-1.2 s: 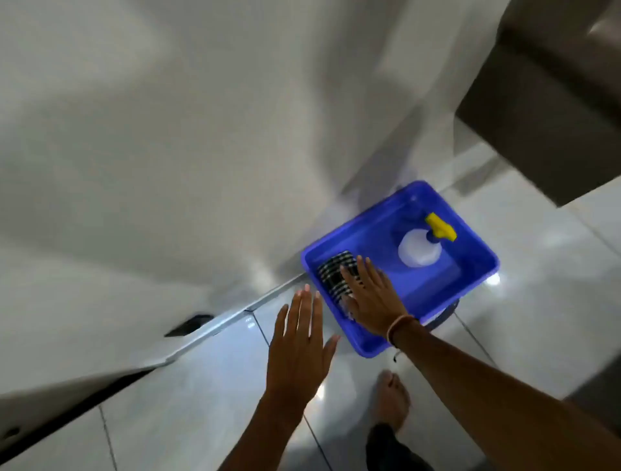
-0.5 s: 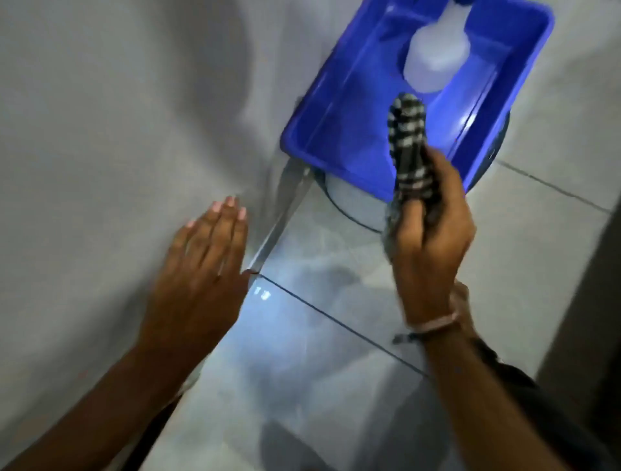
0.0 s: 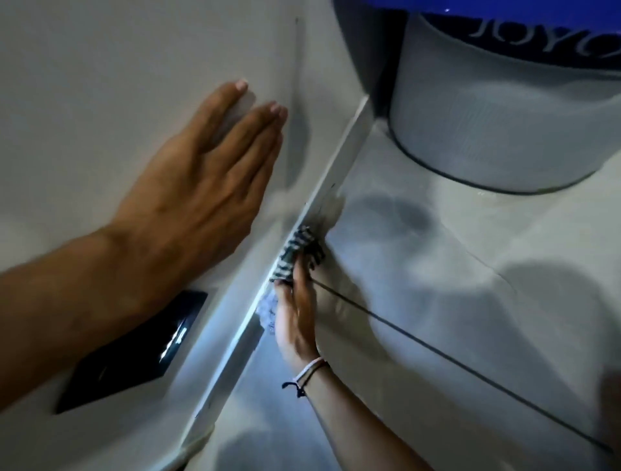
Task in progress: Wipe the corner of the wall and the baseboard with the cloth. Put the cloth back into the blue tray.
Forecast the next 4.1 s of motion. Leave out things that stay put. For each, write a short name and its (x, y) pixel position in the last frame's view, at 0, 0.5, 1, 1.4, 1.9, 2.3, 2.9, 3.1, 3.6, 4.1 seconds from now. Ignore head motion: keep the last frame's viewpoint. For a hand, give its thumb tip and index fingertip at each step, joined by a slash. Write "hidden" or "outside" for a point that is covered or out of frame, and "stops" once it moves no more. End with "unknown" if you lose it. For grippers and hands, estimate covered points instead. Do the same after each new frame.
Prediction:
black and white checkered cloth: (289, 267) (295, 263) (333, 188) (358, 150) (237, 376) (227, 392) (215, 412) (243, 368) (269, 310) hidden
left hand: (257, 197)/(285, 116) (271, 184)/(292, 103) (275, 183)/(297, 103) (272, 176)/(294, 107) (177, 356)/(108, 303) (147, 359)/(83, 342) (144, 356)/(81, 341) (137, 353)/(79, 341) (104, 401)/(83, 332) unknown
right hand: (284, 279)/(298, 248) (283, 271)/(302, 242) (312, 181)/(331, 171) (359, 114)/(370, 112) (211, 413)/(237, 346) (190, 424)/(231, 362) (176, 447)/(212, 385) (212, 378)/(232, 349) (276, 308)/(272, 294) unknown

